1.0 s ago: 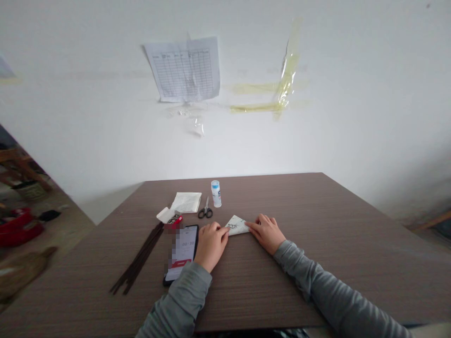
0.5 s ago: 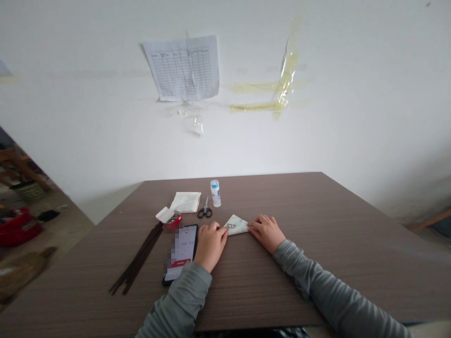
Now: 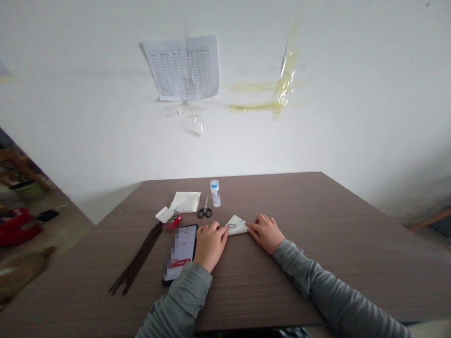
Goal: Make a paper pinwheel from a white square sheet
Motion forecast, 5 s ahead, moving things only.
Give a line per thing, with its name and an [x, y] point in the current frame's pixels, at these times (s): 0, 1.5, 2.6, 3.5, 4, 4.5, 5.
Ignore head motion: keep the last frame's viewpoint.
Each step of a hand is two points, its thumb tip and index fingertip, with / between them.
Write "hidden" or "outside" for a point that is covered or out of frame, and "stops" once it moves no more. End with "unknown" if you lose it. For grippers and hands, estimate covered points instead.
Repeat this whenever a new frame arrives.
left hand: [224, 231]/[229, 229] [227, 234]/[232, 230] [226, 235]/[232, 228] [227, 235]/[233, 228] [227, 234]/[232, 227] [230, 237]/[231, 227] [233, 239]/[231, 227]
right hand: [249, 228]/[243, 225] [244, 234]/[237, 232] [244, 235]/[236, 233] [244, 232]/[234, 231] [243, 234]/[236, 239] [240, 234]/[239, 240] [240, 238]/[238, 237]

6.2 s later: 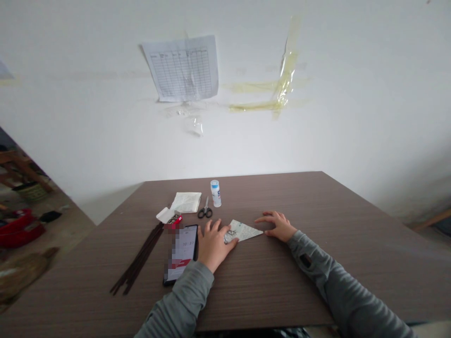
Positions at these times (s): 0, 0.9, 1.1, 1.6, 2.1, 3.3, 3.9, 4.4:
left hand: [233, 239]/[231, 228] [238, 237]/[237, 223] [236, 238]/[236, 223] [227, 240]/[233, 229] [219, 240]/[230, 234] [240, 238]/[243, 227] [237, 239]/[241, 227] [228, 241]/[233, 228]
right hand: [266, 234]/[253, 222] [246, 237]/[242, 223] [247, 238]/[242, 223] [246, 238]/[243, 223] [246, 237]/[243, 223] [248, 236]/[244, 223] [250, 238]/[244, 222] [257, 237]/[247, 224]

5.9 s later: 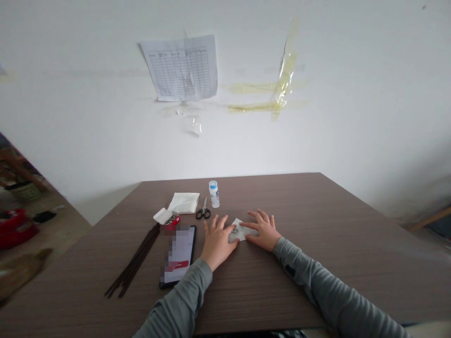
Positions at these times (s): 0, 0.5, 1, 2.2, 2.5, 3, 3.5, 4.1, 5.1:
left hand: [234, 240]/[237, 227] [238, 240]/[238, 229] [235, 242]/[235, 227] [213, 245]/[217, 229] [213, 240]/[215, 226] [225, 232]/[229, 222] [225, 229]/[227, 224] [224, 230]/[227, 222] [223, 225]/[226, 231]
right hand: [245, 239]/[237, 225] [245, 240]/[237, 225] [250, 240]/[241, 224] [267, 235]/[255, 223] [263, 231]/[251, 223] [251, 229]/[244, 220] [252, 226]/[245, 219] [253, 225]/[247, 220] [250, 221]/[250, 226]

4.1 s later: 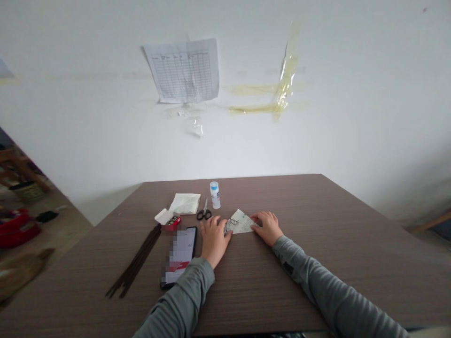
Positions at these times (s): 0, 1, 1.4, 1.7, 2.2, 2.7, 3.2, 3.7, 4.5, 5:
white square printed paper: [240, 223] [242, 224] [241, 226] [243, 233] [243, 233] [240, 231] [241, 231] [237, 224] stops
left hand: [225, 231]/[228, 223] [224, 226]/[227, 232] [222, 226]/[227, 232] [223, 235]/[228, 232] [227, 236]/[236, 226] [231, 237]/[236, 224] [231, 238]/[235, 224] [230, 230]/[231, 220] [199, 223]/[203, 221] [201, 223]/[207, 225]
right hand: [254, 227]/[248, 221] [251, 222]/[251, 227] [252, 224]/[250, 229] [254, 231]/[250, 231] [253, 231]/[246, 227] [245, 236]/[235, 226] [249, 234]/[246, 217] [247, 233]/[242, 219] [251, 226]/[246, 215] [251, 230]/[244, 222]

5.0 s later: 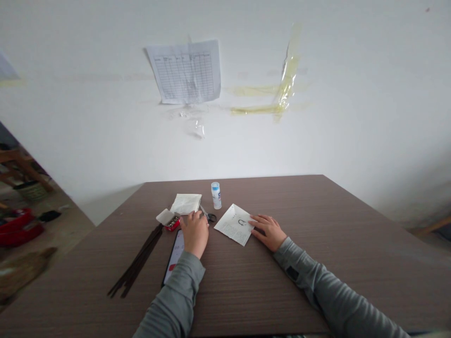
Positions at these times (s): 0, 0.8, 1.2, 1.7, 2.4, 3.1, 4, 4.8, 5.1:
white square printed paper: [237, 224] [239, 225] [239, 225] [239, 226] [239, 226] [241, 226] [244, 221] [246, 217] [245, 217]
black-handled scissors: [207, 215] [230, 224] [231, 226] [245, 227] [252, 227] [260, 217] [261, 217] [265, 209] [265, 209]
left hand: [203, 224]/[208, 225] [227, 237]/[232, 235] [227, 237]/[229, 228] [226, 236]/[229, 230] [225, 234]/[226, 230] [225, 235]/[228, 229] [224, 233]/[224, 231] [245, 233]/[239, 229] [245, 234]/[240, 229]
right hand: [252, 231]/[245, 223] [252, 231]/[245, 224] [243, 236]/[233, 229] [252, 225]/[248, 230] [260, 231]/[256, 230] [263, 224]/[259, 218] [261, 222]/[258, 217] [261, 215]/[263, 212] [259, 215]/[261, 212]

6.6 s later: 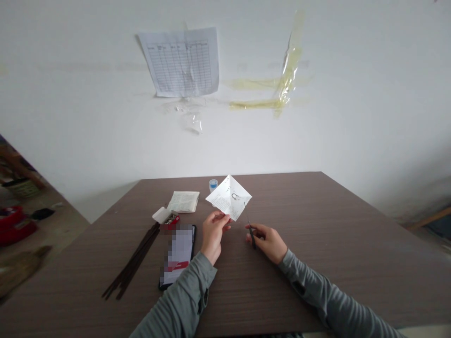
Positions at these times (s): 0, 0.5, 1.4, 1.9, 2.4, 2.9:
right hand: [243, 234]/[242, 230] [243, 233]/[242, 232] [237, 248]/[241, 240] stops

